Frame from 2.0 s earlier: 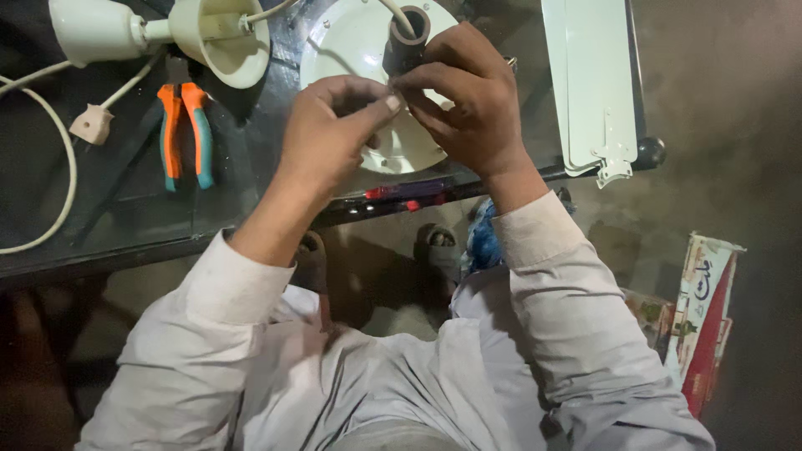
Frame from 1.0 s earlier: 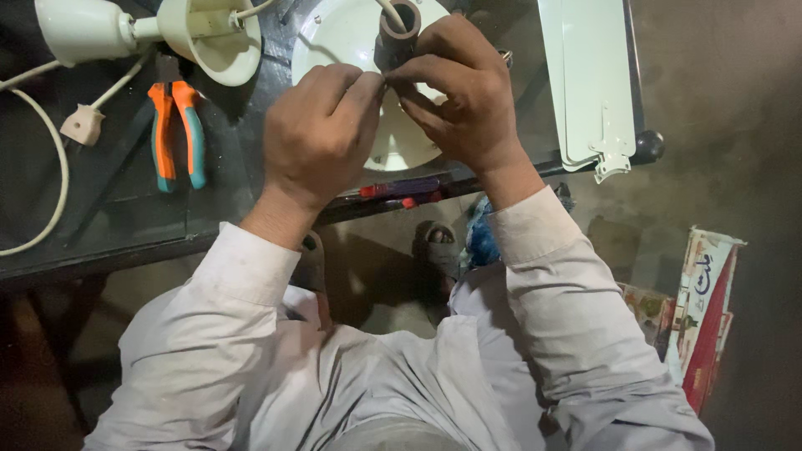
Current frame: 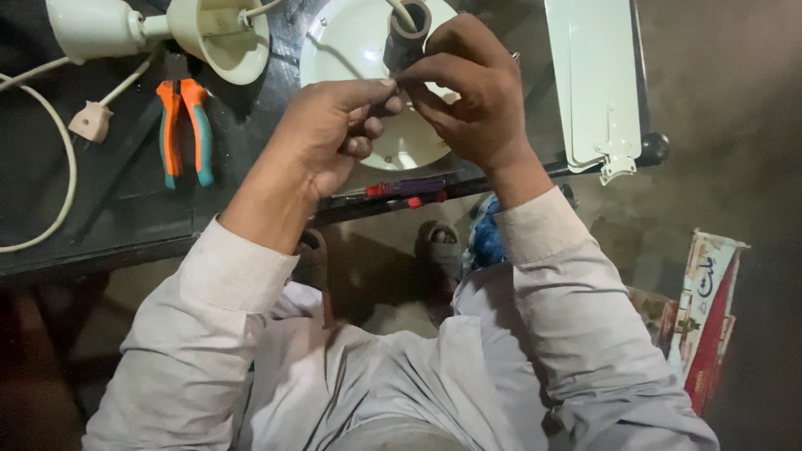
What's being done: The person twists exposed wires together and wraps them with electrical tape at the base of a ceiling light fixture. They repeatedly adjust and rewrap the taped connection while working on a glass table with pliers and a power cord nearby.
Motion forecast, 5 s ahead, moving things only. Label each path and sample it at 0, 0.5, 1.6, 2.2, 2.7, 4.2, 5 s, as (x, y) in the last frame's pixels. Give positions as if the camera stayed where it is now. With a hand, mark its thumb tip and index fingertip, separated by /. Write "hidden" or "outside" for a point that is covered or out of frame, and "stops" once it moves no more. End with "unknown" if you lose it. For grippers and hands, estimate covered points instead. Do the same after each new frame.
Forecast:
left hand: (385, 84)/(389, 97) (380, 101)/(383, 87) (387, 83)/(393, 96) (371, 87)/(368, 85) (381, 92)/(374, 84) (387, 87)/(394, 100) (389, 94)/(384, 84)

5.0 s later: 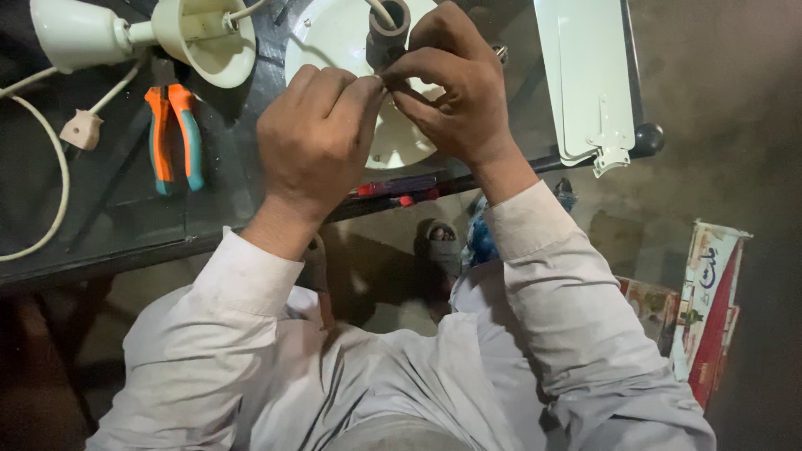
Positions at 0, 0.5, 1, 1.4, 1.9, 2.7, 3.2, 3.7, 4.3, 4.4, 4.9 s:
red electrical tape strip: (405, 200) (405, 200) (405, 200) (405, 200) (405, 200) (405, 200) (405, 200) (405, 200) (405, 200) (405, 200) (389, 173)
thin red and white wire bunch: (381, 78) (373, 74) (375, 77) (377, 75) (384, 67) (389, 67) (384, 66) (382, 69) (384, 55) (371, 48) (371, 48)
left hand: (376, 93)/(371, 84) (375, 81)/(361, 78) (375, 80)/(373, 100) (377, 75)/(385, 92) (372, 71)/(377, 80) (383, 84)/(377, 82) (382, 78)/(375, 79) (398, 102)/(384, 83) (381, 86)/(374, 75) (376, 108)/(367, 83) (382, 182)/(376, 176)
right hand: (386, 84)/(394, 74) (381, 86)/(394, 74) (388, 88)/(396, 78) (394, 83)/(394, 71) (425, 62)/(433, 29) (407, 71)/(416, 43) (419, 70)/(428, 52) (413, 66)/(424, 49) (411, 80)/(428, 59) (417, 99)/(434, 81) (403, 165)/(409, 163)

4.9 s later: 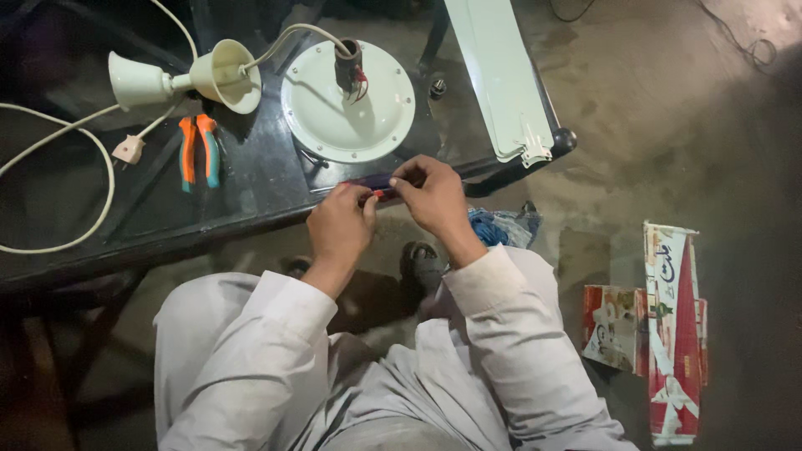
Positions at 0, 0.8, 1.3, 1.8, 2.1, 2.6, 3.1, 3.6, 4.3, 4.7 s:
red electrical tape strip: (381, 194) (379, 189) (378, 184) (410, 159) (409, 102) (416, 99) (423, 95) (431, 90) hidden hidden
thin red and white wire bunch: (358, 90) (358, 90) (358, 90) (358, 90) (358, 90) (383, 89) (389, 68) (395, 67) (407, 84) (398, 96)
left hand: (374, 198)/(368, 192) (376, 196)/(368, 194) (372, 187)/(370, 184) (358, 152)/(359, 148) (375, 142)/(373, 135) (376, 138)/(369, 135) (377, 144)/(372, 127) (377, 128)/(374, 116) (377, 134)/(373, 116) (367, 135)/(370, 128)
right hand: (394, 181)/(400, 179) (382, 169)/(387, 165) (385, 184)/(380, 161) (416, 145)/(414, 141) (419, 129)/(419, 102) (394, 119)/(390, 123) (395, 107)/(388, 117) (387, 113)/(388, 119) stops

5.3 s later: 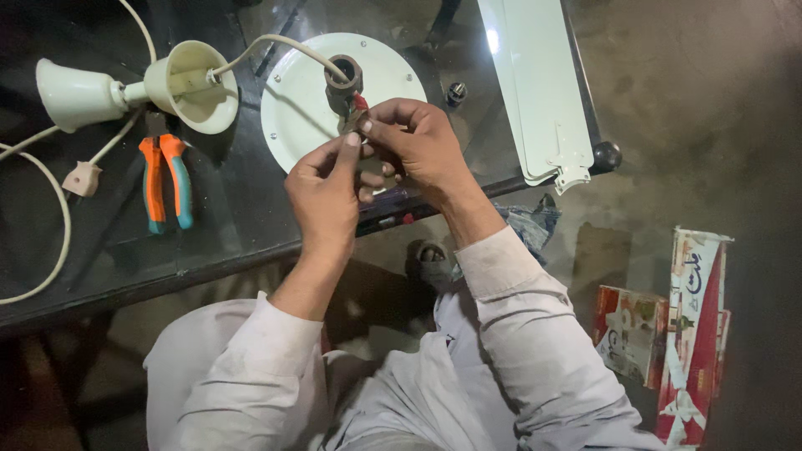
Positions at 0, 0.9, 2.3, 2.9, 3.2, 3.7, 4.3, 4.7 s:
thin red and white wire bunch: (356, 121) (354, 117) (343, 120) stops
left hand: (352, 140)/(362, 140) (350, 135)/(354, 133) (348, 140)/(368, 148) (364, 152)/(365, 147) (366, 157)/(367, 149) (355, 147)/(362, 143) (358, 150)/(366, 149) (364, 151)/(371, 152)
right hand: (369, 123)/(367, 125) (367, 125)/(363, 127) (382, 154)/(388, 80) (383, 162)/(384, 131) (382, 152)/(381, 147) stops

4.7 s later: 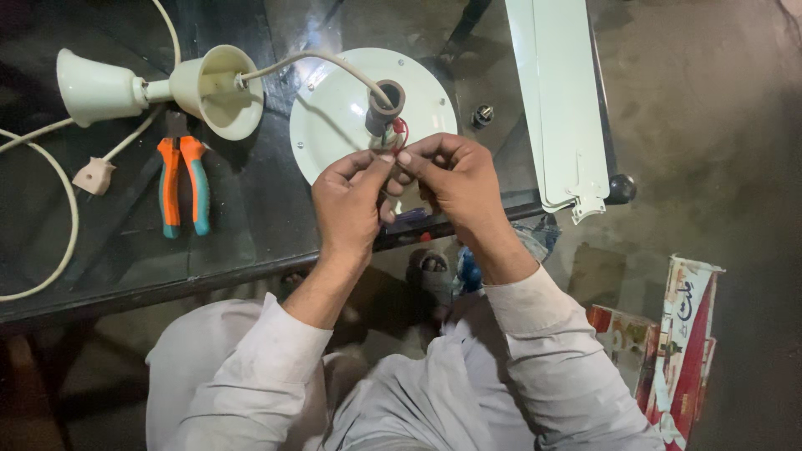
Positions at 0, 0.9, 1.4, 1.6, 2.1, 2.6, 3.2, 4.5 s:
red electrical tape strip: (397, 154) (405, 157) (405, 161) (403, 162) (400, 177) (404, 155) stops
right hand: (404, 154)/(406, 158) (414, 155)/(419, 150) (417, 165)/(415, 165) (417, 165)/(417, 168) (415, 182)/(416, 177) (417, 155)/(418, 158) stops

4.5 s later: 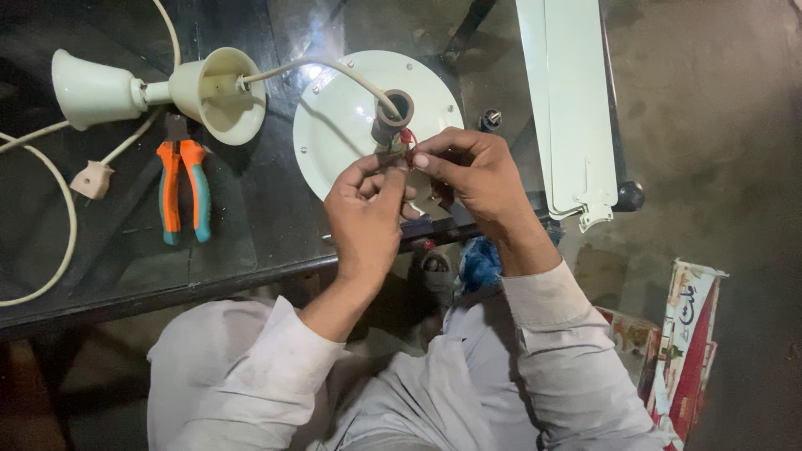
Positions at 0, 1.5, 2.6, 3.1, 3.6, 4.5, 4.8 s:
red electrical tape strip: (410, 158) (406, 152) (407, 151) (407, 151) (407, 151) (408, 149) (421, 139)
left hand: (400, 167)/(397, 157) (395, 162)/(405, 161) (400, 164)/(402, 163) (398, 163)/(398, 156) (399, 161)/(405, 158) (402, 158)/(405, 168) (407, 159)/(411, 171)
right hand: (419, 160)/(419, 158) (415, 152)/(415, 148) (416, 150)/(415, 144) (415, 151)/(416, 145) (415, 152)/(416, 145) (416, 152)/(427, 148) (423, 149)/(433, 150)

